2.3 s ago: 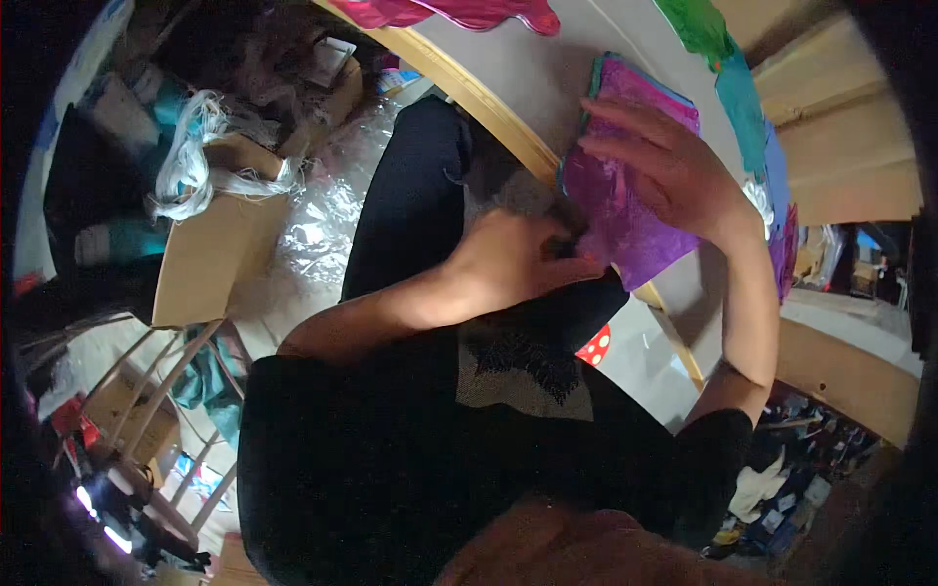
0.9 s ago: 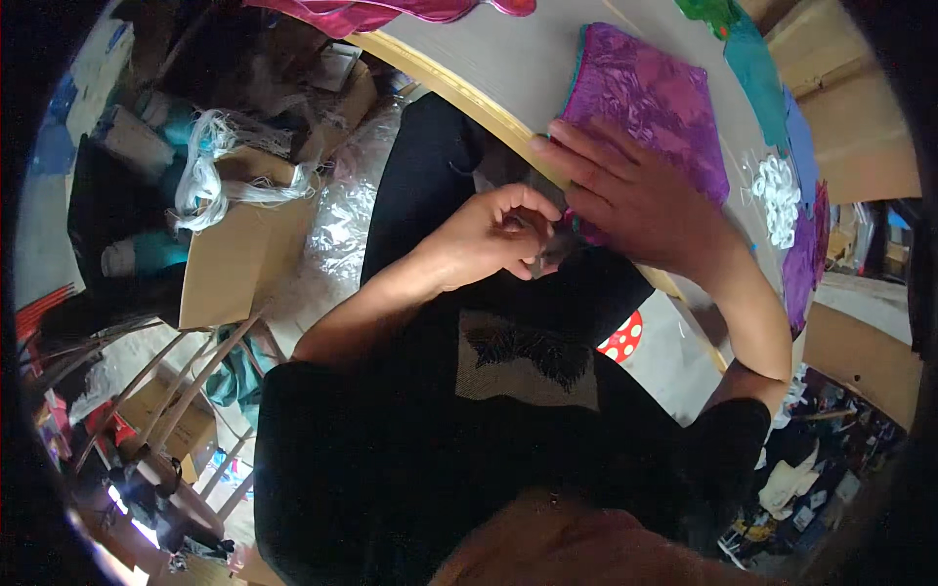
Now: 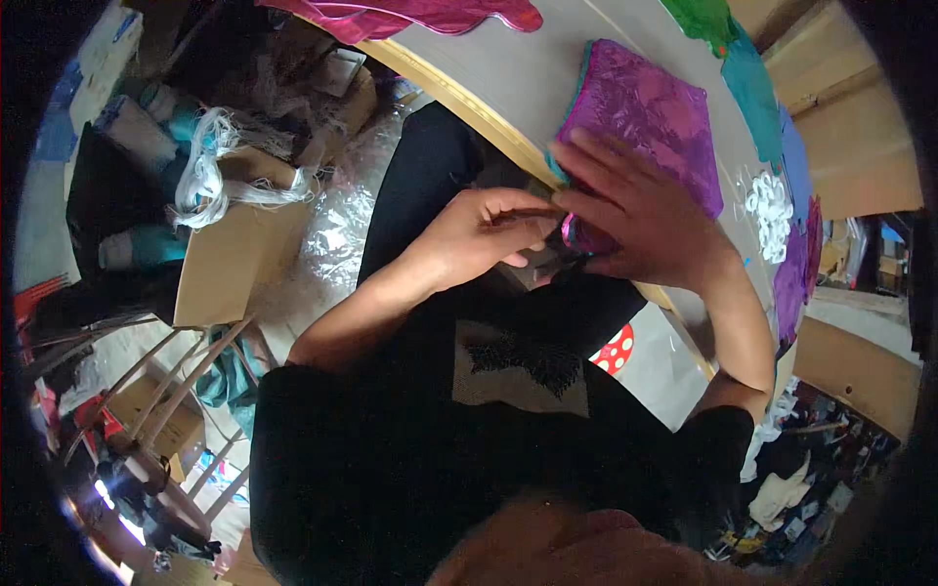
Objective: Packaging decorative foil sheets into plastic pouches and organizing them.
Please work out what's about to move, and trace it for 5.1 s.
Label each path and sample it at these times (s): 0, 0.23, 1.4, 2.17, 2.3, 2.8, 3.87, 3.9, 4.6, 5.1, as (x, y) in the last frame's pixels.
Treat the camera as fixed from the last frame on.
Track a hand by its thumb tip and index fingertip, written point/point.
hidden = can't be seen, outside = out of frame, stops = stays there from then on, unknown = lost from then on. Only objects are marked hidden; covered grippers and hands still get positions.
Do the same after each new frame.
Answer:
stack of foil sheets with purple top: (639, 139) (640, 153) (653, 155) (643, 161) (641, 158) (633, 153) (626, 157) (625, 157) (624, 156) (640, 159)
left hand: (542, 226)/(551, 212) (571, 217)/(568, 219) (576, 212)/(579, 218) (592, 37)/(621, 26) (588, 34)/(618, 19) (595, 34)/(615, 12) (635, 84)/(654, 64) (643, 93)/(663, 73) (678, 87)/(694, 79) (599, 228)/(616, 197)
right hand: (603, 251)/(568, 198) (650, 278)/(650, 209) (623, 258)/(644, 232) (694, 257)/(692, 233) (693, 255)/(694, 232) (709, 230)/(719, 201) (705, 101)/(704, 100) (707, 99)/(705, 100) (705, 98)/(700, 87) (620, 67)/(583, 35)

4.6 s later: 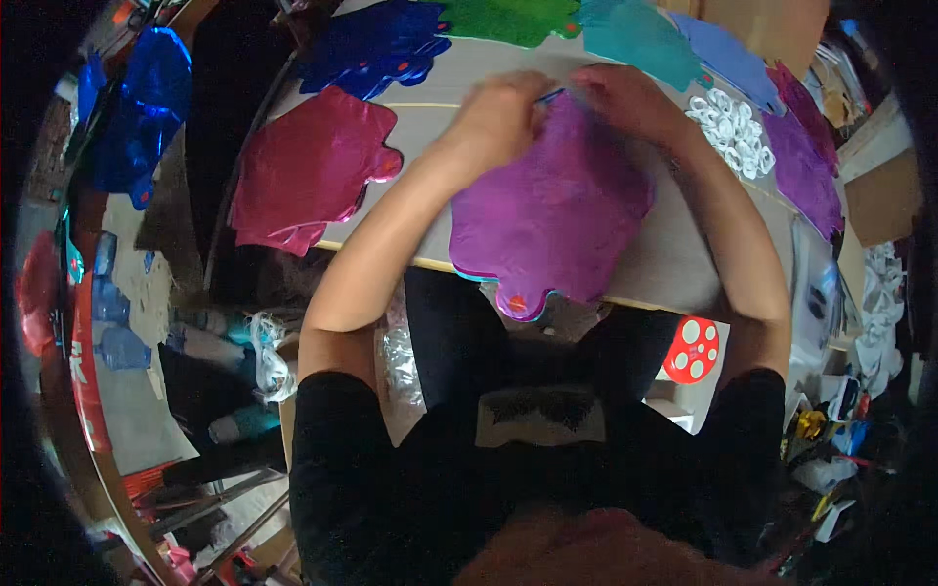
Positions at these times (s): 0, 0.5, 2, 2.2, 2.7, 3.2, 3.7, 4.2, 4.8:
stack of foil sheets with purple top: (551, 202) (542, 208) (541, 215) (540, 214) (544, 222) (549, 223) (556, 219) stops
left hand: (542, 114)/(553, 93) (534, 289)/(532, 258) (500, 272)/(508, 287) (500, 273)/(508, 287) (505, 263)/(512, 286) (503, 261)/(512, 285) (539, 290)/(546, 252) (539, 279)/(540, 251) (530, 302)/(529, 273)
right hand: (587, 92)/(580, 85) (490, 138)/(448, 136) (493, 161)/(458, 155) (495, 165)/(461, 158) (498, 190)/(466, 183) (496, 192)/(480, 180) (499, 194)/(485, 183) (524, 166)/(504, 161) (576, 202)/(550, 186)

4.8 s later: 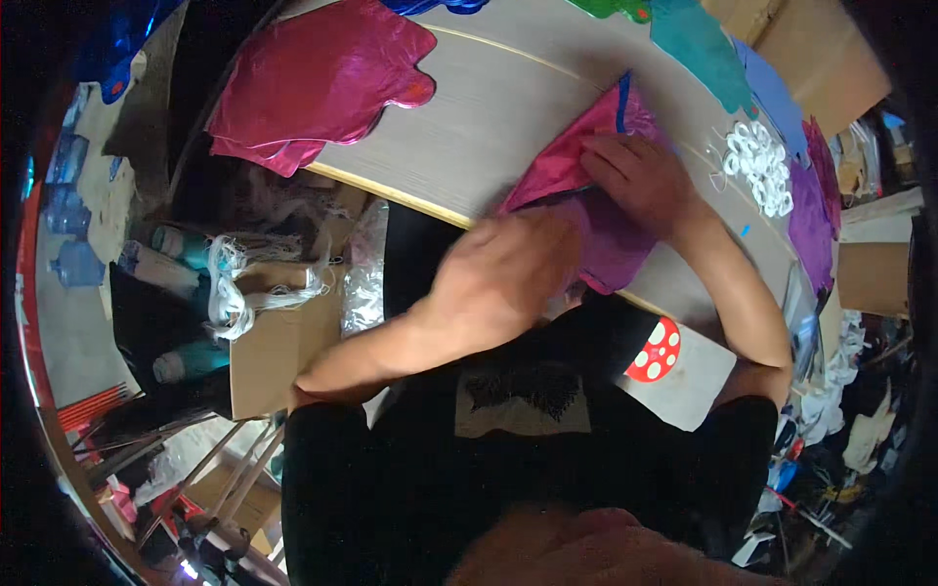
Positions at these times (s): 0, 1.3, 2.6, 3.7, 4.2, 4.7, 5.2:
left hand: (549, 280)/(562, 249) (513, 242)/(515, 224) (509, 215)/(545, 208) (513, 213)/(544, 202) (518, 213)/(548, 204) (513, 214)/(544, 206) (518, 214)/(536, 211)
right hand: (608, 184)/(587, 160) (600, 135)/(584, 120) (615, 155)/(598, 135) (632, 186)/(635, 132) (618, 192)/(608, 139) (566, 206)/(548, 148) (574, 146)/(572, 90)

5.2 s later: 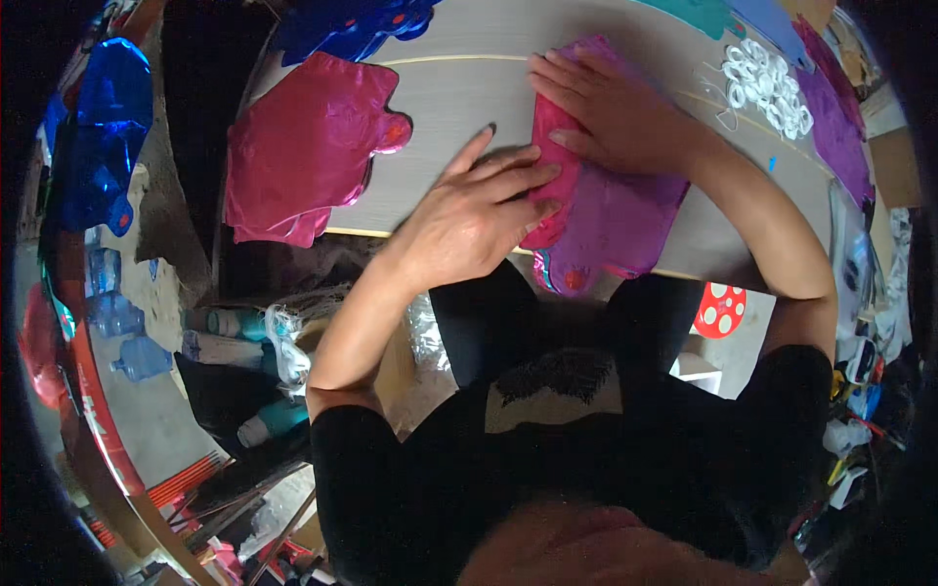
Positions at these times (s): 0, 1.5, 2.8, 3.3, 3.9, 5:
left hand: (527, 222)/(543, 213) (548, 190)/(579, 161) (542, 188)/(584, 166) (545, 193)/(579, 171) (555, 198)/(582, 179) (553, 195)/(574, 178)
right hand: (564, 133)/(541, 76) (669, 195)/(627, 179) (602, 285)/(595, 220) (585, 270)/(573, 232) (585, 278)/(570, 261) (671, 118)/(667, 113)

